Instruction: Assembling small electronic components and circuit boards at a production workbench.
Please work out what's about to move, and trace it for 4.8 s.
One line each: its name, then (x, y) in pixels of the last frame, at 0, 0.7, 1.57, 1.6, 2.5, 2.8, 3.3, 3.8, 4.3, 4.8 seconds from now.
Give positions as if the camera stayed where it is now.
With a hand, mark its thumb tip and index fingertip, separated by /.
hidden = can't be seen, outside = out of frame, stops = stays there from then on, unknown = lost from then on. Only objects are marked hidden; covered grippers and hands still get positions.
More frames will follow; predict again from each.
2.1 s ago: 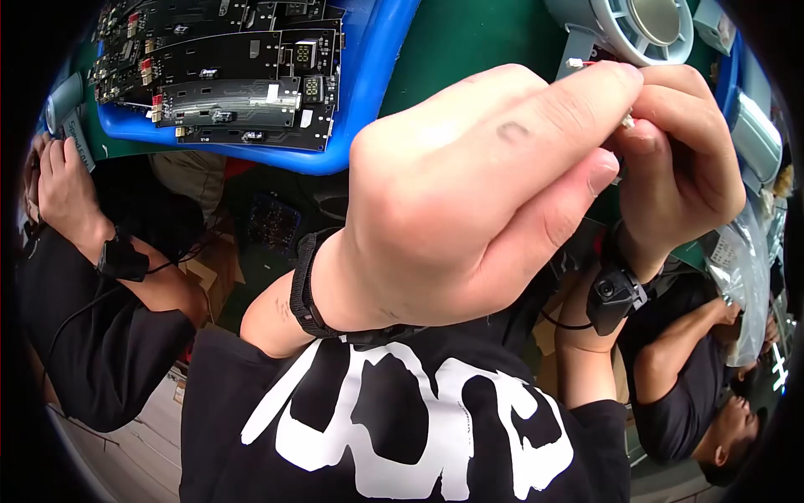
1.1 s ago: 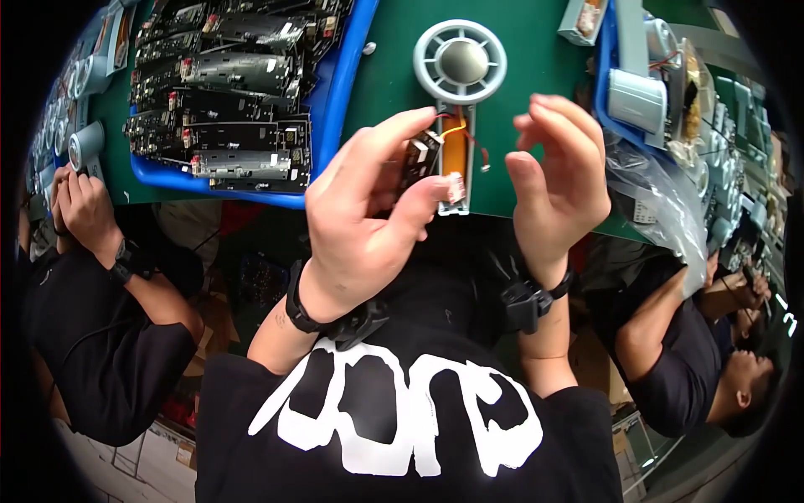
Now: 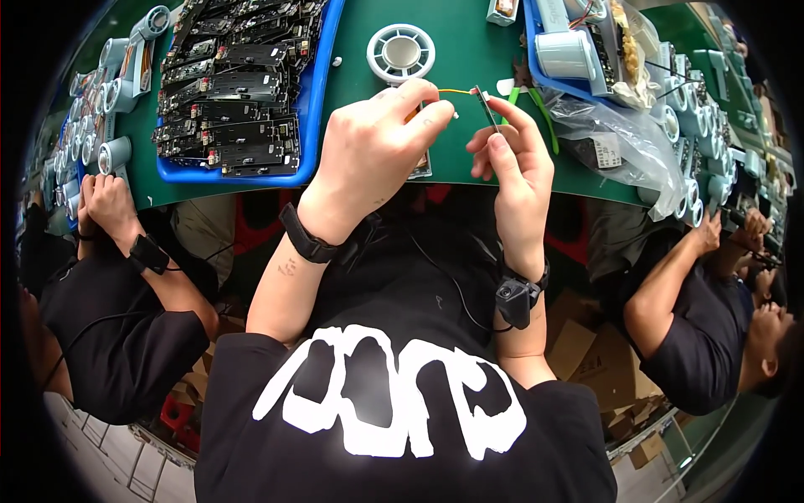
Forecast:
narrow black circuit board: (490, 117) (483, 131) (480, 133) (480, 134) (469, 135) stops
left hand: (430, 121)/(443, 107) (436, 112)/(444, 102) (445, 116)/(442, 108) (447, 115)/(442, 108) (449, 112)/(442, 103) (448, 109)/(441, 100) (445, 111)/(439, 100) (442, 116)/(439, 101) (441, 112)/(438, 95) (443, 123)/(436, 110)
right hand: (490, 134)/(486, 99) (489, 145)/(481, 107) (485, 146)/(478, 108) (483, 147)/(477, 109) (461, 152)/(473, 108) (461, 151)/(472, 106) (460, 152)/(466, 106) (469, 149)/(466, 104) (476, 142)/(462, 99) (476, 146)/(454, 107)

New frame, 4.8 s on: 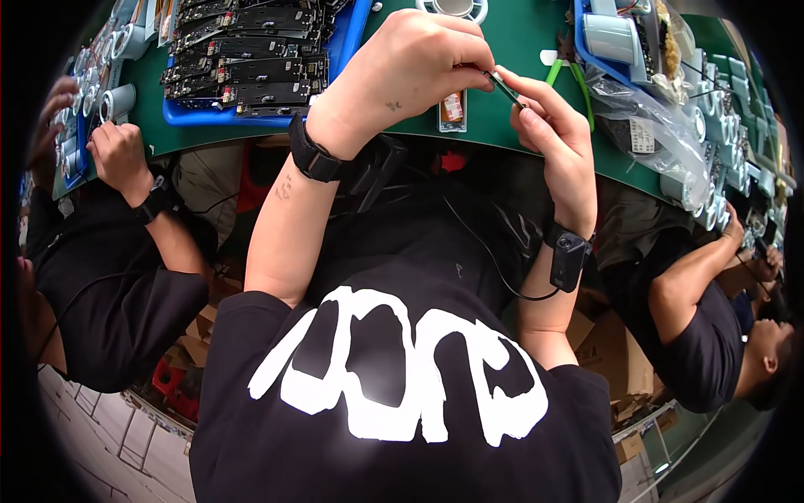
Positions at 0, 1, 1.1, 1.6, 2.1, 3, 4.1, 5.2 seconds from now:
narrow black circuit board: (509, 92) (535, 107) (537, 109) (576, 117) (550, 107) (567, 117) (575, 105) (568, 102)
left hand: (487, 82)/(481, 67) (510, 103)/(504, 88) (509, 106)/(500, 94) (515, 92)/(503, 84) (517, 73)/(510, 60) (519, 79)/(510, 66) (526, 87)/(529, 68) (517, 86)/(505, 89)
right hand: (518, 110)/(497, 68) (548, 121)/(531, 91) (551, 121)/(536, 96) (582, 136)/(577, 102) (541, 126)/(564, 77) (554, 142)/(563, 94) (574, 128)/(565, 81) (567, 106)/(558, 90)

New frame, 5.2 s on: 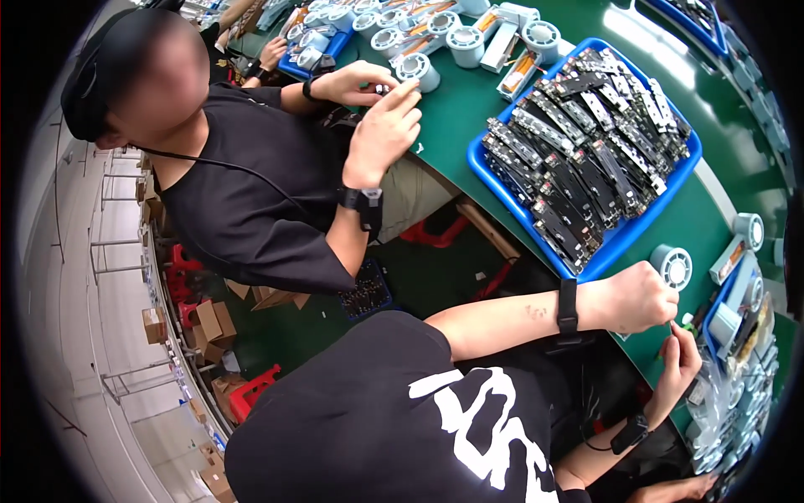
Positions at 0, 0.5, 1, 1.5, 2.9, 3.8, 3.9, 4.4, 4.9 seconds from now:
narrow black circuit board: (672, 333) (671, 324) (670, 322) (670, 327) (656, 323) (660, 323) (659, 324) (662, 313) (665, 308)
left hand: (657, 314)/(651, 312) (656, 309)/(656, 304) (649, 294)/(656, 279) (648, 301)/(648, 296) (652, 308)/(656, 301) (652, 310)/(654, 301) (652, 311)/(654, 302) (646, 298)/(650, 283) (646, 288)/(652, 281)
right hand: (670, 336)/(671, 322) (670, 328)/(670, 313) (672, 334)/(672, 319) (675, 331)/(676, 314) (648, 335)/(663, 315) (657, 336)/(663, 311) (660, 335)/(663, 309) (665, 325)/(665, 301) (671, 311)/(668, 290)

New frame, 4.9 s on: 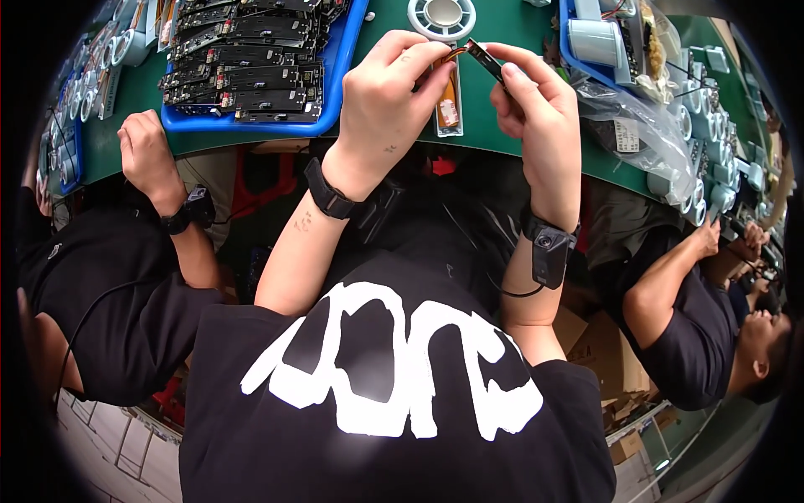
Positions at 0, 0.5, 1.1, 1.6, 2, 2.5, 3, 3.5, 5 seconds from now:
narrow black circuit board: (492, 68) (482, 68) (472, 69) (467, 69) (472, 72) (469, 71) (454, 72) (457, 73) (472, 69)
left hand: (447, 64)/(443, 50) (439, 62)/(438, 52) (436, 62)/(441, 49) (432, 91)/(443, 57) (437, 97)/(454, 60) (436, 98)/(448, 58) (429, 130)/(443, 82) (429, 120)/(449, 82) (446, 121)/(454, 95)
right hand: (503, 65)/(480, 47) (488, 74)/(475, 54) (481, 81)/(470, 56) (475, 80)/(472, 56) (475, 78)/(476, 52) (474, 80)/(477, 54) (463, 86)/(474, 56) (470, 80)/(482, 53) (476, 69)/(505, 52)

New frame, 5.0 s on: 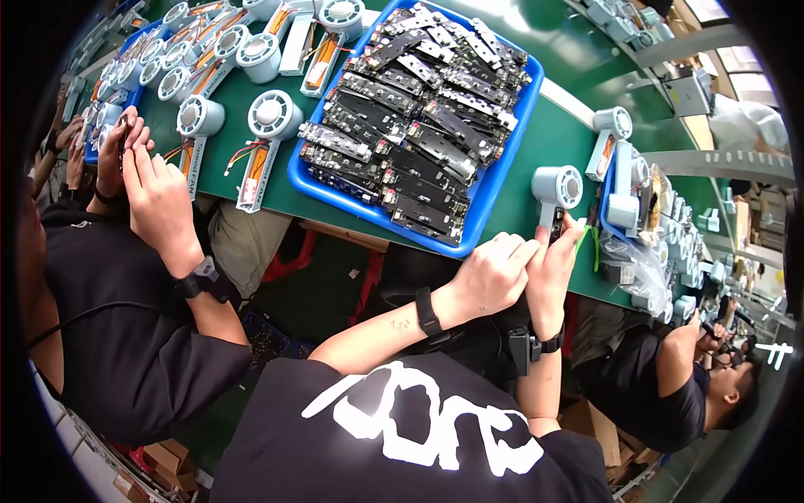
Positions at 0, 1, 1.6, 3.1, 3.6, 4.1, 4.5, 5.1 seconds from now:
light blue handheld fan housing: (554, 201) (571, 35) (571, 35) (571, 35) hidden hidden hidden hidden
narrow black circuit board: (555, 229) (577, 53) (577, 53) hidden hidden hidden hidden hidden
light blue handheld fan housing: (609, 133) (609, 133) (564, 157) (563, 182) (558, 176) (548, 190) stops
narrow black circuit board: hidden hidden hidden (476, 241) (478, 263) (485, 274) (486, 276) (485, 257)
left hand: (523, 258)/(535, 242) (523, 246)/(538, 216) (523, 287)/(541, 277) (481, 246)/(467, 211) (476, 257)/(475, 226) (486, 270)/(487, 243) (487, 272)/(490, 248) (512, 258)/(504, 243)
right hand: (545, 220)/(565, 211) (590, 38)/(601, 31) (565, 152)/(565, 126) (485, 257)/(493, 252) (535, 225)/(559, 216) (529, 234)/(548, 224) (557, 226)/(560, 225) (566, 221)/(558, 227)

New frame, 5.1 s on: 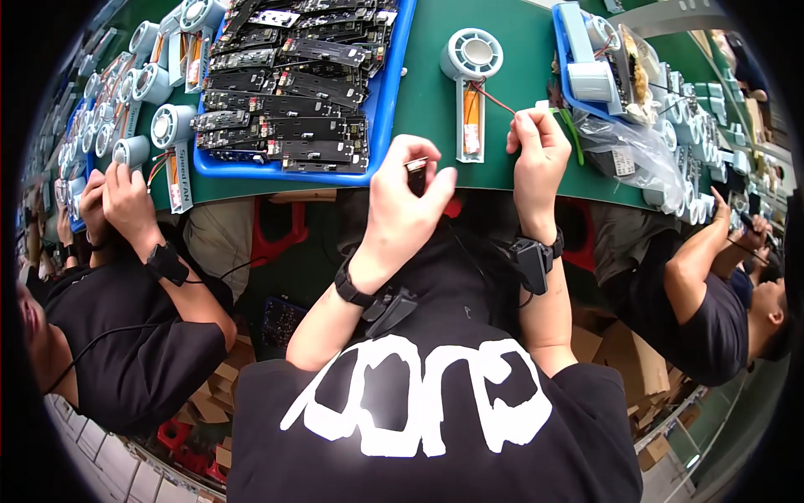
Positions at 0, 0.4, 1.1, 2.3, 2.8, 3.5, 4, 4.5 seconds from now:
narrow black circuit board: (417, 176) (416, 132) (434, 139) (432, 137) (431, 119) (436, 119) (446, 122) (445, 149)
left hand: (453, 169)/(438, 154) (452, 122)/(440, 119) (442, 107)/(435, 88) (435, 111)/(441, 95) (437, 113)/(430, 94) (440, 122)/(440, 104) (447, 128)/(451, 103) (456, 129)/(446, 108)
right hand: (521, 111)/(513, 120) (503, 112)/(503, 116) (453, 104)/(456, 89) (454, 105)/(455, 87) (451, 112)/(449, 99) (455, 118)/(454, 105) (456, 118)/(461, 103) (496, 124)/(499, 104)

